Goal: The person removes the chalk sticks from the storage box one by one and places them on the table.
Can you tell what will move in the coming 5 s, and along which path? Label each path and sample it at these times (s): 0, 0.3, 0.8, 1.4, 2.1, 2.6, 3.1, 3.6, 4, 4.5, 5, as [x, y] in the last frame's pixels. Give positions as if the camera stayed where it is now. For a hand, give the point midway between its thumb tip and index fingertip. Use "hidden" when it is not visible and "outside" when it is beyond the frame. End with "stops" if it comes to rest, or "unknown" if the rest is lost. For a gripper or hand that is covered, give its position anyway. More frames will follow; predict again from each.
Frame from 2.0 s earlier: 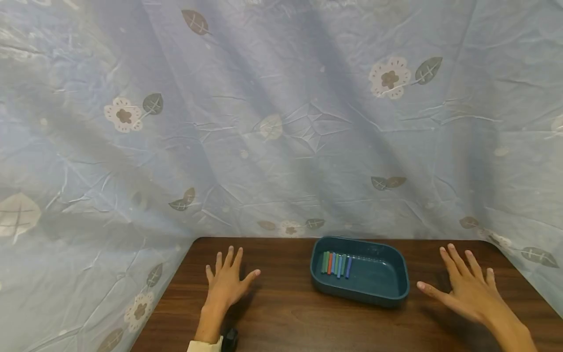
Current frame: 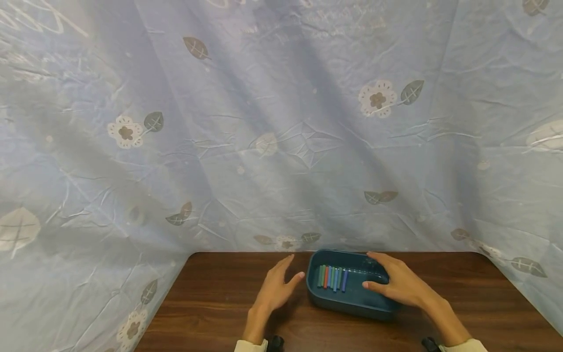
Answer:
left hand: [297, 262] [300, 262] [304, 264] [307, 267] [310, 269] stops
right hand: [363, 266] [356, 268] [349, 270] [347, 273] [344, 277] [343, 279] [343, 280] [343, 280] [343, 280] [341, 274] [338, 268]

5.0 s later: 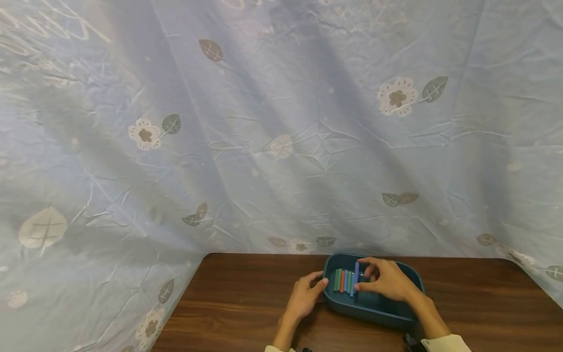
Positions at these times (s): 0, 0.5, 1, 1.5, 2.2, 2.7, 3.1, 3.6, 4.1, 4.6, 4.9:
violet-blue chalk stick: [356, 275] [352, 283] [344, 302] [340, 320] [339, 342] stops
right hand: [354, 272] [350, 280] [341, 300] [338, 316] [338, 341] [339, 349] [339, 348] [341, 339] [346, 304] [351, 276] [351, 271]

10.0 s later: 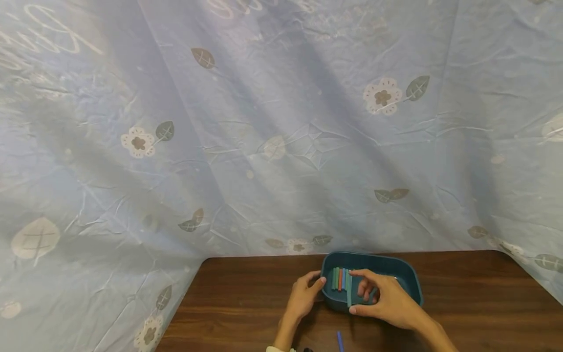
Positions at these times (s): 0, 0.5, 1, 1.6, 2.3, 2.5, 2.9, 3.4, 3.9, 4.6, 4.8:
green chalk stick: [349, 290] [346, 315] [345, 333] [346, 343] stops
right hand: [348, 288] [346, 312] [344, 331] [345, 343] [345, 345] [345, 345] [345, 343] [342, 329] [342, 298] [344, 268] [346, 263]

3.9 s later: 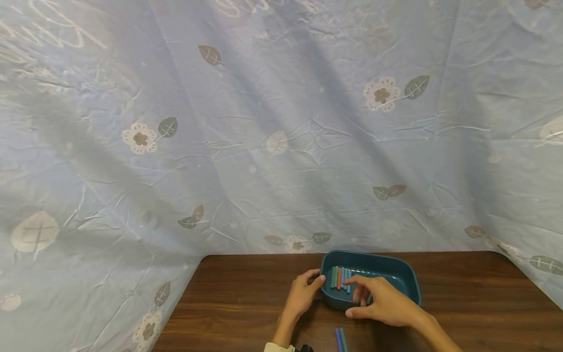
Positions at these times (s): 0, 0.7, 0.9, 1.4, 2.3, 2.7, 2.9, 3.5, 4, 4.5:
right hand: [342, 295] [344, 266] [345, 262] [345, 268] [346, 279] [347, 280] [347, 279] [347, 276] [348, 272] [347, 279]

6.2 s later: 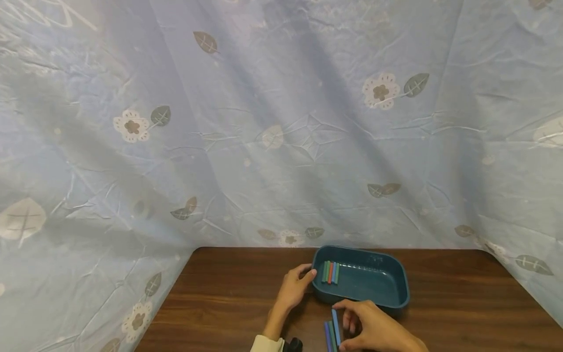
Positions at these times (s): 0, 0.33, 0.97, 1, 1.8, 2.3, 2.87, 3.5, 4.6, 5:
right hand: [335, 323] [335, 328] [338, 333] [338, 333] [338, 332] [337, 326] [337, 299] [337, 263] [335, 271] [335, 273]

